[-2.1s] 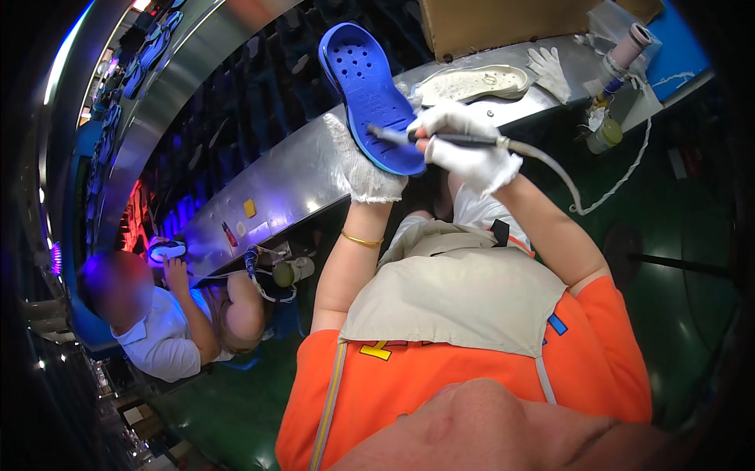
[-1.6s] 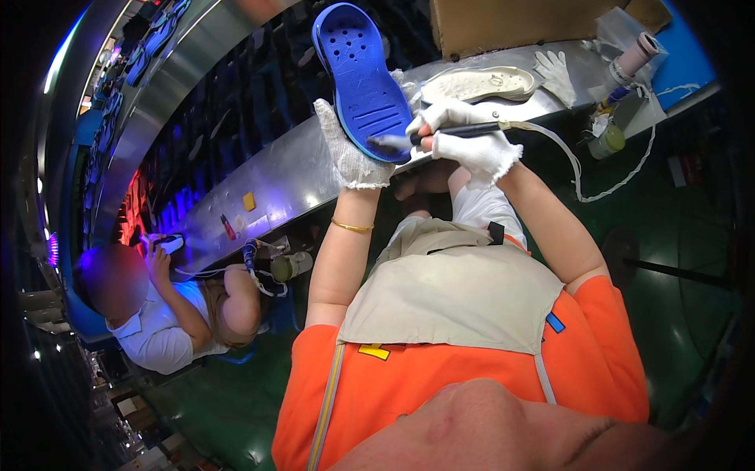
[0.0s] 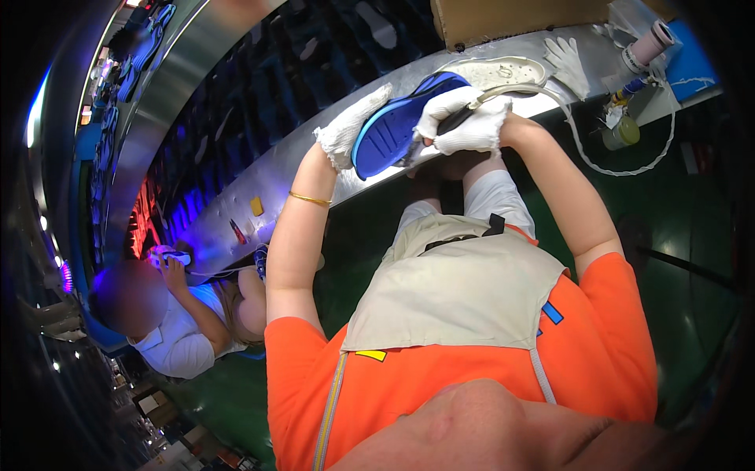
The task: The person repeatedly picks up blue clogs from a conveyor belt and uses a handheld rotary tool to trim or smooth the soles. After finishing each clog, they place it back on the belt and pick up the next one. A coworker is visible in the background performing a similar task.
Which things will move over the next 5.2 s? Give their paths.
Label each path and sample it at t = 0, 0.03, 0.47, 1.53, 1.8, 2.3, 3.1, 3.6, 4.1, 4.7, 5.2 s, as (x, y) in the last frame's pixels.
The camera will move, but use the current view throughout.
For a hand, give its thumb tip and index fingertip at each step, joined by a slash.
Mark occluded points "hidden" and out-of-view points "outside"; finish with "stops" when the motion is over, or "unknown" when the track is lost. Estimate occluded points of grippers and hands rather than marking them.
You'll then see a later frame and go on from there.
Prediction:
black brush tool with hose: (448, 122) (453, 121) (429, 122) (415, 134) (416, 88) (420, 124) (441, 101) (424, 108) (417, 115) (425, 105) (416, 120)
blue clog sole: (403, 121) (404, 122) (376, 92) (371, 120) (384, 122) (348, 111) outside stops
blue clog sole: hidden hidden hidden hidden hidden hidden hidden hidden (151, 78) (175, 128) (379, 172)
left hand: (385, 90)/(407, 109) (387, 92)/(407, 111) (330, 95)/(383, 86) (336, 137)/(376, 113) (342, 129)/(392, 105) (303, 119)/(354, 97) (180, 17)/(158, 11) (140, 76)/(119, 88) (129, 70)/(129, 76) (162, 124)/(176, 98) (306, 155)/(357, 116)
right hand: (442, 147)/(434, 142) (449, 147)/(440, 142) (421, 141)/(416, 134) (393, 143)/(392, 136) (405, 94)/(399, 87) (414, 129)/(407, 124) (428, 113)/(423, 106) (414, 121)/(405, 112) (411, 125)/(404, 114) (413, 112)/(413, 94) (399, 128)/(398, 111)

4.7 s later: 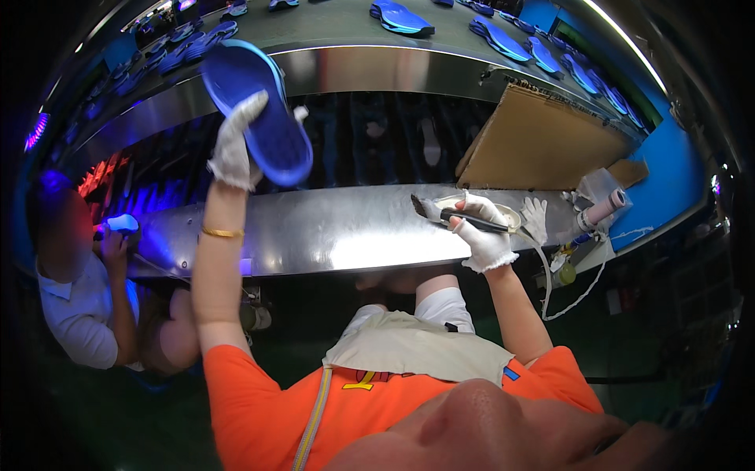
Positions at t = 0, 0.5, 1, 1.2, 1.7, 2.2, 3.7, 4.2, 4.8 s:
black brush tool with hose: (462, 219) (454, 227) (443, 238) (426, 259) (433, 274) (439, 238) (441, 238) (429, 241) (449, 222)
blue clog sole: (260, 112) (412, 255) (401, 259) (395, 258) (391, 279) (390, 240) (390, 189) (390, 205) (364, 172)
left hand: (257, 97)/(278, 89) (364, 217)/(413, 207) (363, 227)/(398, 220) (354, 224)/(396, 222) (360, 235)/(400, 240) (345, 210)/(397, 208) (355, 195)/(407, 182) (401, 173)/(400, 196) (331, 148)/(368, 153)
right hand: (452, 221)/(456, 209) (440, 229)/(444, 216) (427, 244)/(430, 230) (414, 263)/(416, 250) (421, 281)/(422, 272) (426, 246)/(427, 239) (420, 247)/(419, 239) (417, 250)/(414, 244) (435, 232)/(437, 223)

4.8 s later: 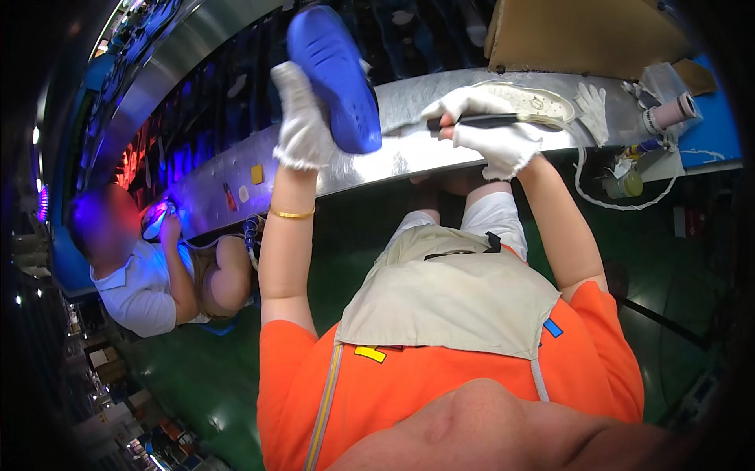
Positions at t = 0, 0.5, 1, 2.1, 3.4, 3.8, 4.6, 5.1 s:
black brush tool with hose: (462, 121) (464, 120) (449, 169) (451, 165) (452, 142) (473, 137) (446, 166) (467, 127)
blue clog sole: (336, 80) (408, 155) (393, 134) (372, 85) (418, 113) (421, 126) (398, 108) (395, 117)
left hand: (278, 71)/(341, 55) (366, 130)/(415, 120) (341, 121)/(399, 104) (322, 113)/(382, 76) (392, 77)/(423, 95) (408, 84)/(434, 111) (352, 116)/(408, 103) (364, 125)/(399, 103)
right hand: (444, 137)/(446, 124) (441, 130)/(445, 117) (431, 168)/(431, 155) (428, 168)/(429, 158) (443, 164)/(435, 153) (467, 159)/(452, 147) (427, 169)/(424, 162) (441, 129)/(440, 121)

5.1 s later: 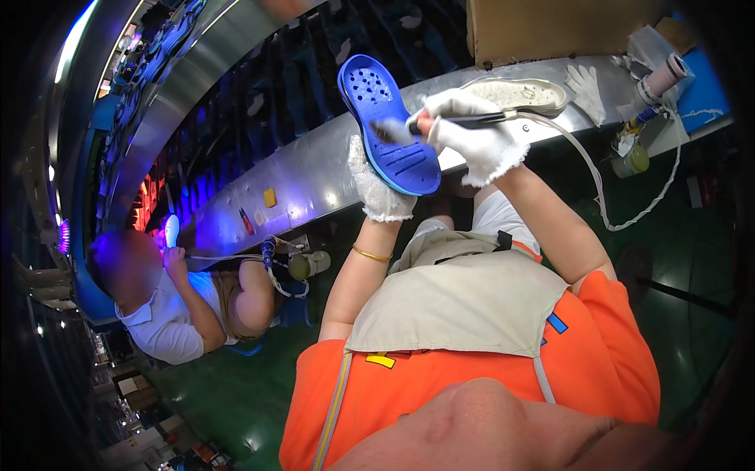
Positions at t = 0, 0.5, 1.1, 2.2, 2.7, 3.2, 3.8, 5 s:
black brush tool with hose: (448, 121) (449, 77) (443, 108) (541, 107) (545, 97) (504, 95) (504, 109) (458, 146)
blue clog sole: (387, 125) (400, 124) (396, 121) outside outside outside outside hidden
blue clog sole: hidden hidden hidden hidden (196, 12) (181, 32) (207, 9) (429, 162)
left hand: (358, 135)/(388, 111) (364, 135)/(412, 111) (352, 124)/(402, 108) outside (200, 23)/(180, 34) (176, 46)/(168, 55) (199, 26)/(182, 22) (368, 132)/(421, 118)
right hand: (424, 127)/(422, 120) (427, 83)/(421, 75) (440, 123)/(440, 115) (527, 117)/(537, 109) (535, 106)/(539, 98) (489, 103)/(488, 91) (487, 116)/(484, 101) (443, 153)/(442, 138)

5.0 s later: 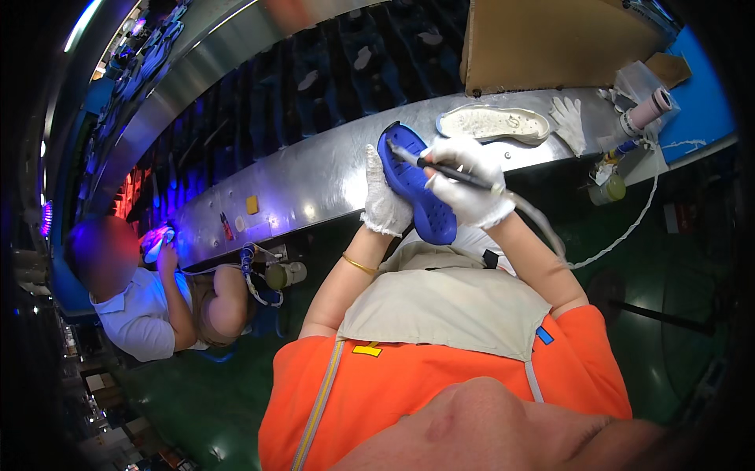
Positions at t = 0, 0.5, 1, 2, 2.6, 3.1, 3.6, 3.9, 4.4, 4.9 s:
black brush tool with hose: (446, 172) (457, 205) (451, 188) (449, 167) (448, 158) (457, 146) (444, 164) (439, 181) (446, 173) (450, 169)
blue clog sole: (415, 184) (413, 203) (390, 151) (389, 124) (386, 132) (339, 141) (414, 169) (398, 153) (381, 144) (382, 116)
left hand: (359, 150)/(411, 141) (369, 158)/(424, 161) (337, 157)/(413, 135) (350, 112)/(409, 114) (381, 92)/(402, 112) (284, 114)/(342, 94) (372, 148)/(418, 137) (358, 139)/(399, 125) (329, 135)/(385, 115) (338, 132)/(390, 109)
right hand: (431, 177)/(432, 163) (442, 214)/(444, 203) (435, 193)/(437, 186) (435, 189)/(429, 179) (436, 177)/(431, 168) (443, 160)/(444, 144) (430, 169)/(430, 157) (430, 183)/(429, 171) (428, 182)/(423, 174) (432, 179)/(430, 169)

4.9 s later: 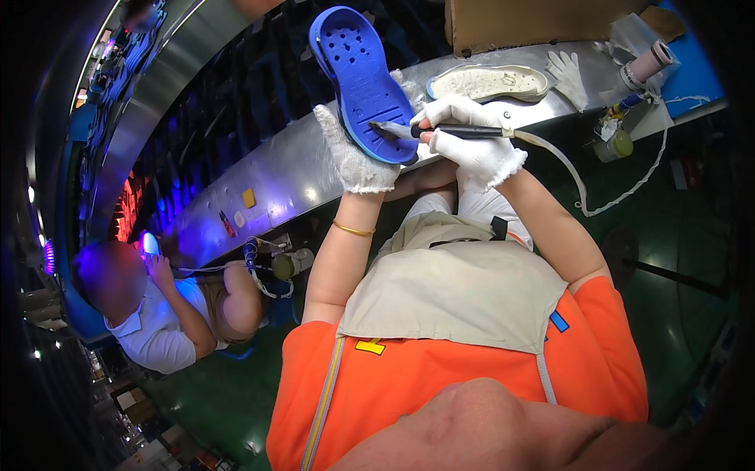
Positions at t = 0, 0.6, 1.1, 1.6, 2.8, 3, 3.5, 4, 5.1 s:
black brush tool with hose: (444, 131) (445, 127) (441, 131) (442, 118) (454, 102) (436, 123) (467, 77) (452, 82) (498, 56)
blue clog sole: (363, 85) (368, 77) (391, 74) (409, 99) (390, 94) (390, 95) (401, 98) (394, 100) outside
left hand: (319, 108)/(371, 77) (318, 87)/(376, 64) (339, 67)/(394, 65) (389, 68)/(417, 86) (371, 103)/(399, 89) (366, 106)/(405, 94) (361, 105)/(409, 84) (352, 98)/(403, 86) outside
right hand: (425, 143)/(422, 133) (429, 142)/(425, 132) (432, 145)/(426, 131) (437, 142)/(423, 131) (424, 115)/(420, 106) (418, 127)/(416, 121) (442, 75)/(440, 70) (440, 102)/(437, 91) (508, 64)/(515, 57)

